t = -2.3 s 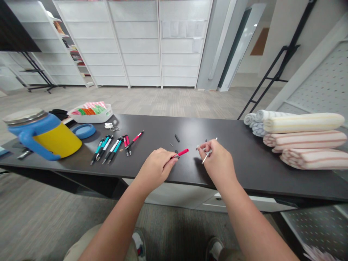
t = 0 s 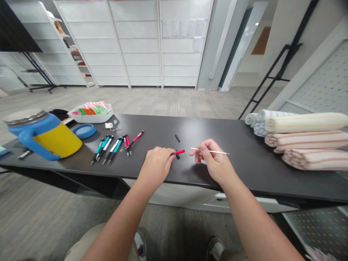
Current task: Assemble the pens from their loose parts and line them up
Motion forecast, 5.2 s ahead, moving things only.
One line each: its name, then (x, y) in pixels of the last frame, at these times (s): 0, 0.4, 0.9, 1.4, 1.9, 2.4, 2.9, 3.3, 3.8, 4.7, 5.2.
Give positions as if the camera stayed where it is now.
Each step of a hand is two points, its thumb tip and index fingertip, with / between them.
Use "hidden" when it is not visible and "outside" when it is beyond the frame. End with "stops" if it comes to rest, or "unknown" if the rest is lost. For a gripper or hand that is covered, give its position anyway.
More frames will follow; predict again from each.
pink pen barrel: (178, 152) (180, 154) (180, 153) (182, 155) (182, 155) (176, 152) (166, 145) (164, 145) (164, 145) (167, 151) (173, 154)
white ink refill: (210, 151) (205, 152) (195, 151) (194, 154) (193, 154) (184, 146) (162, 135) (162, 134) (163, 134) (175, 151) (182, 154)
black pen front tube: (177, 138) (177, 138) (177, 138) (177, 138) (177, 138) (177, 138) (177, 138) (177, 138) (177, 138) (191, 155) (193, 155)
left hand: (173, 156)/(176, 155) (174, 157)/(177, 156) (174, 158)/(177, 156) (176, 159)/(178, 157) (175, 159)/(178, 157) (176, 158)/(177, 156) (168, 152)/(171, 151) (167, 150)/(169, 151) (165, 151)/(169, 151) (162, 155)/(166, 153) (168, 157)/(171, 155)
right hand: (201, 146)/(201, 152) (195, 152)/(196, 157) (192, 153)/(193, 152) (188, 157)/(189, 154) (192, 155)/(191, 155) (188, 158)/(188, 148) (180, 163)/(174, 155) (185, 158)/(181, 158) (178, 142)/(183, 142) (197, 157)/(196, 158) (197, 157)/(197, 158)

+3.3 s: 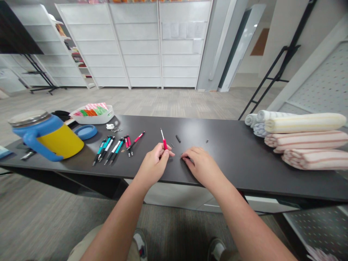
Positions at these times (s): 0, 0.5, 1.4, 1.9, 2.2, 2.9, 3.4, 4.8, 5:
pink pen barrel: (165, 145) (165, 145) (167, 151) (174, 154) (173, 154) (174, 155) (180, 161) stops
white ink refill: (163, 135) (164, 135) (176, 151) (182, 154) (182, 155) (182, 156) hidden hidden hidden
black pen front tube: (178, 138) (177, 139) (192, 155) (194, 155) (192, 156) (191, 157) (190, 161) stops
left hand: (168, 150)/(170, 151) (166, 152)/(169, 151) (163, 156)/(167, 153) (169, 157)/(172, 155) (169, 157)/(172, 155) (169, 158)/(173, 156) (180, 164)/(181, 162) (180, 164)/(183, 160) (181, 165)/(184, 159)
right hand: (186, 158)/(182, 158) (178, 142)/(184, 142) (197, 157)/(197, 158) (198, 157)/(197, 159) (197, 158)/(197, 159) (196, 158)/(195, 159) (193, 161)/(193, 163) (191, 165)/(190, 166) (191, 165)/(190, 166)

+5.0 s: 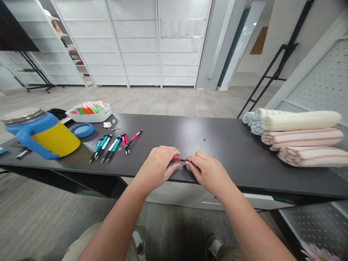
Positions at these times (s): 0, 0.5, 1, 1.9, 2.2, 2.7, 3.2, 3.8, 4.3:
pink pen barrel: (175, 159) (177, 160) (177, 159) (175, 157) (176, 160) (169, 154) (173, 157) (176, 158) (177, 160)
black pen front tube: (184, 160) (184, 160) (184, 160) (184, 157) (184, 161) (179, 150) (184, 154) (186, 157) (186, 159)
black rubber grip sleeve: hidden hidden hidden (199, 156) (201, 151) (206, 144) (195, 152) (193, 156) (193, 158)
left hand: (178, 163)/(181, 157) (177, 162)/(180, 160) (179, 164)/(181, 157) (176, 160)/(178, 158) (178, 163)/(179, 161) (173, 156)/(173, 154) (177, 159)/(178, 156) (178, 162)/(179, 159) (178, 163)/(180, 160)
right hand: (188, 163)/(187, 164) (188, 164)/(187, 164) (188, 163)/(187, 165) (188, 163)/(190, 156) (189, 164)/(187, 163) (207, 145)/(202, 146) (197, 154)/(196, 153) (194, 157)/(192, 157) (192, 161)/(190, 159)

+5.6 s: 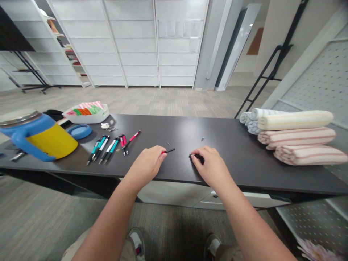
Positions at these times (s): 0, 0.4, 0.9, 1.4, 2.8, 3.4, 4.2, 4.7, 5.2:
pink pen barrel: (164, 152) (166, 153) (169, 155) (169, 155) (171, 155) (170, 153) (154, 149) (146, 145) (154, 150)
white ink refill: hidden hidden hidden hidden hidden (174, 152) (159, 142) (144, 136) (149, 137)
black pen front tube: (170, 150) (172, 152) (174, 155) (174, 155) (177, 154) (181, 152) (182, 152) (182, 152) (184, 145)
left hand: (165, 155)/(165, 155) (173, 161)/(170, 161) (172, 158)/(168, 161) (171, 158)/(169, 161) (172, 158)/(170, 160) (169, 155)/(172, 154) (161, 146)/(161, 147) (149, 143)/(152, 142) (154, 142)/(156, 142)
right hand: (194, 157)/(192, 155) (175, 155)/(179, 163) (175, 154)/(175, 159) (176, 154)/(175, 161) (176, 156)/(176, 158) (179, 154)/(177, 154) (186, 148)/(178, 150) (179, 152)/(175, 150) (169, 145)/(170, 146)

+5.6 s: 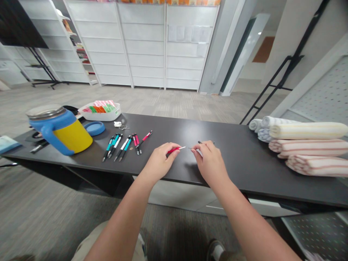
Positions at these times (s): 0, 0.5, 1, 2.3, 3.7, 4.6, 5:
pink pen barrel: (173, 151) (179, 154) (181, 156) (179, 154) (182, 158) stops
white ink refill: (182, 148) (186, 153) (187, 155) (186, 154) hidden hidden hidden
black pen front tube: (200, 143) (202, 147) (198, 148) (195, 154) (190, 158) stops
left hand: (178, 151)/(181, 150) (182, 156)/(185, 154) (184, 158)/(186, 157) (182, 156)/(185, 154) (185, 161)/(187, 157) (184, 160)/(187, 158) (185, 160)/(186, 160)
right hand: (194, 149)/(193, 150) (197, 154)/(195, 155) (194, 156)/(193, 157) (197, 156)/(195, 155) (190, 161)/(191, 161) stops

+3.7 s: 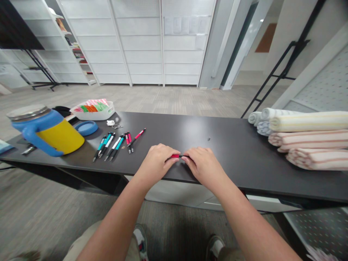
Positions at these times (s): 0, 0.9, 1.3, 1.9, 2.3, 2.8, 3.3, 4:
black rubber grip sleeve: hidden hidden hidden hidden (199, 157) (194, 155) (190, 157) (187, 156)
right hand: (183, 158)/(184, 159) (183, 157)/(184, 158) (183, 158)/(185, 160) (183, 158)/(187, 162) (196, 160)/(199, 153) (199, 158)/(197, 158) (195, 158)/(192, 159) (196, 157)/(202, 157)

